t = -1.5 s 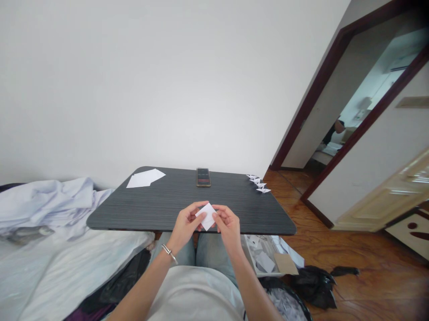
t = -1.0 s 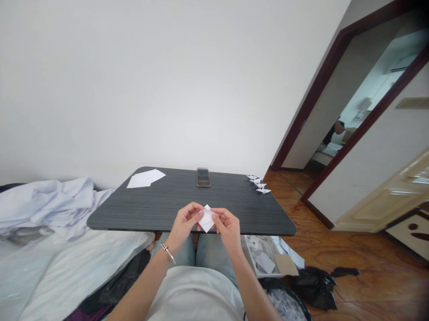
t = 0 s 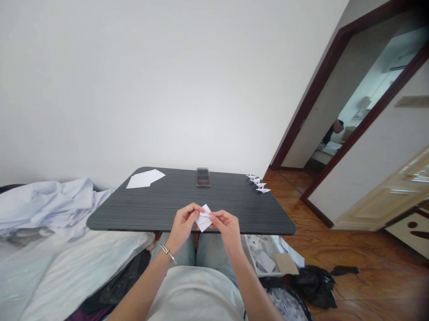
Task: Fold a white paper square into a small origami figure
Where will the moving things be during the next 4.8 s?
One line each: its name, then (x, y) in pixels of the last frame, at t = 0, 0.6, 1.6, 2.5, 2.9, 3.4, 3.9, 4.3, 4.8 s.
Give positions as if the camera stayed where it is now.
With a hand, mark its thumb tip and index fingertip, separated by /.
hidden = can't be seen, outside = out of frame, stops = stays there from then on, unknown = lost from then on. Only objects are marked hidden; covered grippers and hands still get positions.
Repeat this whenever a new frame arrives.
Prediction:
left hand: (202, 211)/(205, 215) (205, 212)/(201, 216) (203, 211)/(201, 216) (204, 212)/(201, 218) (206, 214)/(202, 210) (206, 214)/(206, 217) (211, 222)/(208, 227) stops
right hand: (210, 216)/(209, 216) (209, 216)/(209, 215) (209, 214)/(206, 219) (209, 214)/(205, 219) (210, 215)/(209, 219) (209, 217)/(211, 222) stops

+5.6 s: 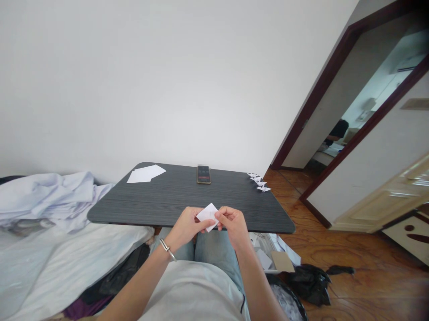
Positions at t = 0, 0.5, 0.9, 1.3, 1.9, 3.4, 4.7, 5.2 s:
folded white paper: (209, 216) (210, 213) (211, 214) (211, 214) (210, 215) (214, 216) (215, 208) (216, 208)
left hand: (216, 222)/(214, 225) (216, 221)/(215, 232) (216, 226)/(215, 231) (218, 220)/(217, 226) (218, 220)/(217, 225) (213, 223)/(207, 229) (206, 208)/(208, 217) (209, 216)/(210, 208)

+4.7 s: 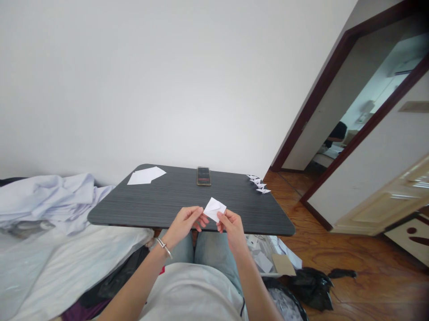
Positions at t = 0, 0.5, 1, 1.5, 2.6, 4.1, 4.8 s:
folded white paper: (214, 210) (215, 210) (215, 211) (214, 209) (210, 210) (200, 208) (206, 208)
left hand: (205, 210)/(208, 219) (208, 218)/(209, 210) (207, 214)/(209, 209) (208, 212)/(209, 208) (210, 214)/(205, 207) (203, 206)/(203, 210) (198, 206)/(200, 199)
right hand: (218, 212)/(217, 221) (218, 214)/(215, 221) (217, 214)/(214, 219) (216, 213)/(214, 218) (212, 212)/(208, 216) (207, 213)/(206, 214) (212, 215)/(212, 214)

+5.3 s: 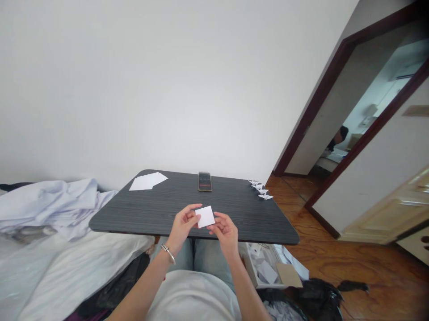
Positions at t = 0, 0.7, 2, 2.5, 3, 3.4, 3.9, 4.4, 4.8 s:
left hand: (202, 215)/(202, 206) (203, 226)/(206, 224) (205, 221)/(203, 227) (206, 221)/(204, 227) (206, 220)/(203, 225) (206, 219)/(204, 223) (206, 219)/(203, 222) (207, 220)/(201, 222) (207, 219)/(195, 221)
right hand: (210, 227)/(214, 215) (214, 227)/(213, 223) (213, 226)/(213, 228) (213, 221)/(211, 229) (214, 221)/(211, 225) (210, 224)/(211, 227) (210, 225)/(211, 228) stops

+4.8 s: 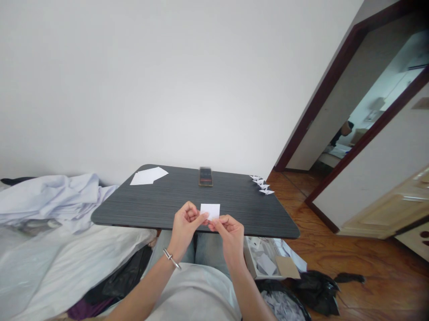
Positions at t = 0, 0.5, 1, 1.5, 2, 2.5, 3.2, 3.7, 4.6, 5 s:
left hand: (209, 213)/(196, 215) (209, 215)/(198, 215) (210, 216)/(201, 214) (210, 216)/(202, 210) (210, 216)/(202, 208) (209, 215)/(201, 209) (209, 219)/(205, 209) (209, 218)/(206, 217) stops
right hand: (213, 220)/(215, 224) (213, 219)/(215, 224) (213, 218)/(215, 222) (213, 218)/(215, 222) (214, 216)/(218, 214) (214, 217)/(212, 224) (218, 215)/(216, 224) (219, 216)/(217, 226) (214, 221)/(216, 217) (213, 217)/(215, 220)

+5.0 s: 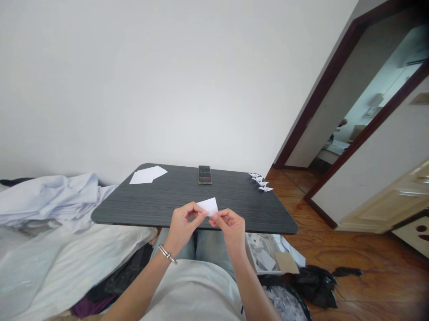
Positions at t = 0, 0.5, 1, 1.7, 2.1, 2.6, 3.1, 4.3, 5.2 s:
left hand: (208, 213)/(206, 217) (205, 213)/(204, 215) (207, 213)/(205, 217) (209, 212)/(202, 214) (210, 213)/(210, 203) (210, 214)/(208, 206) (211, 215)/(210, 207) (208, 213)/(205, 206) (205, 211)/(203, 204)
right hand: (212, 214)/(214, 216) (214, 214)/(215, 216) (214, 214)/(215, 219) (215, 215)/(218, 220) (217, 217)/(218, 222) (216, 216)/(219, 221) (213, 214)/(214, 217) (216, 211)/(218, 206) (219, 209)/(214, 217)

